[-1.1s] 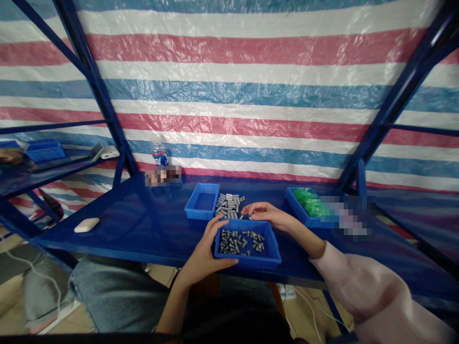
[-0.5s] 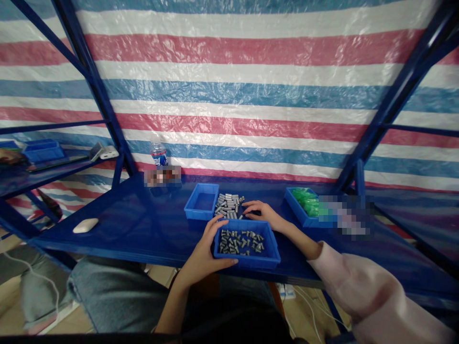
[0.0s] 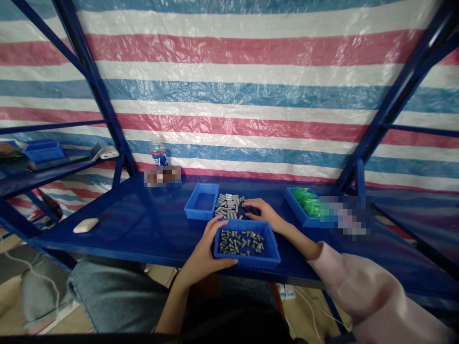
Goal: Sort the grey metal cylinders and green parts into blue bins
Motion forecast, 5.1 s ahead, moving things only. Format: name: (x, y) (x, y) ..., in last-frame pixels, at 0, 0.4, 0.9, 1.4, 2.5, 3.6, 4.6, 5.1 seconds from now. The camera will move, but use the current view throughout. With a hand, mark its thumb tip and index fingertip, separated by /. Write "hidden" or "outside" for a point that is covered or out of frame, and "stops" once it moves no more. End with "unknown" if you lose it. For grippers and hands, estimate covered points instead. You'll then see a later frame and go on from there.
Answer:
right hand: (245, 214)/(241, 206) (246, 215)/(242, 211) (246, 214)/(243, 210) (245, 210)/(245, 210) (245, 204)/(238, 195) (247, 210)/(243, 207) (244, 217)/(236, 210) (242, 217)/(237, 211)

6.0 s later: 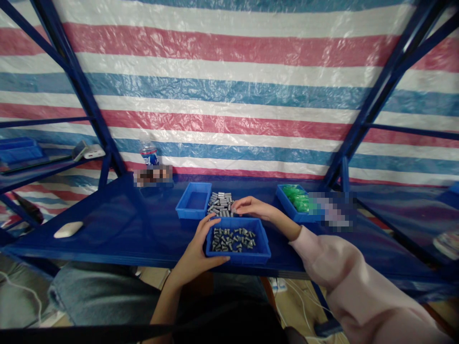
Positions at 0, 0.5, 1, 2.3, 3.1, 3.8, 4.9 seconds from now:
right hand: (236, 214)/(232, 212) (236, 207)/(232, 200) (238, 204)/(232, 192) (236, 203)/(231, 195) (237, 206)/(226, 202) (232, 211)/(232, 206) (248, 203)/(243, 200)

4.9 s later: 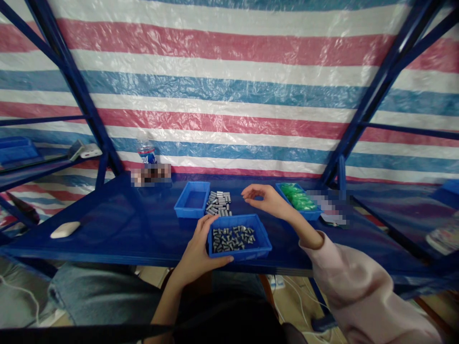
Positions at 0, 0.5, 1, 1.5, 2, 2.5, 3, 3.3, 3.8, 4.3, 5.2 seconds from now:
blue bin of dark metal screws: (239, 237) (252, 230) (265, 216) (271, 203) stops
empty blue bin: (192, 199) (192, 199) (192, 199) (192, 199) (192, 199) (192, 199) (192, 199) (193, 199) (165, 204) (158, 223) (233, 237)
left hand: (229, 257)/(219, 217) (243, 252)/(231, 222) (259, 246)/(260, 229) (268, 228)/(279, 205) (267, 229)/(273, 204) (270, 232)/(273, 209) (254, 222)/(251, 200) (209, 208)/(200, 196) (178, 214)/(163, 213) (156, 244)/(142, 243) (208, 256)/(211, 207)
right hand: (246, 202)/(242, 199) (238, 257)/(241, 253) (271, 241)/(266, 235) (289, 221)/(286, 210) (290, 216)/(285, 207) (288, 217)/(283, 207) (282, 219)/(282, 206) (281, 219)/(282, 206) (282, 219)/(282, 207) (281, 219)/(280, 210) (242, 225)/(234, 211)

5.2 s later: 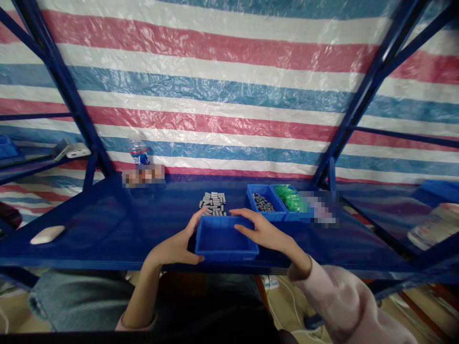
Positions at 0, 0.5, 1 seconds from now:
empty blue bin: (227, 238) (229, 234) (235, 231)
left hand: (201, 258)/(205, 208) (209, 252)/(210, 211) (210, 253)/(206, 212)
right hand: (236, 226)/(228, 212) (244, 252)/(249, 216) (250, 248)/(259, 238)

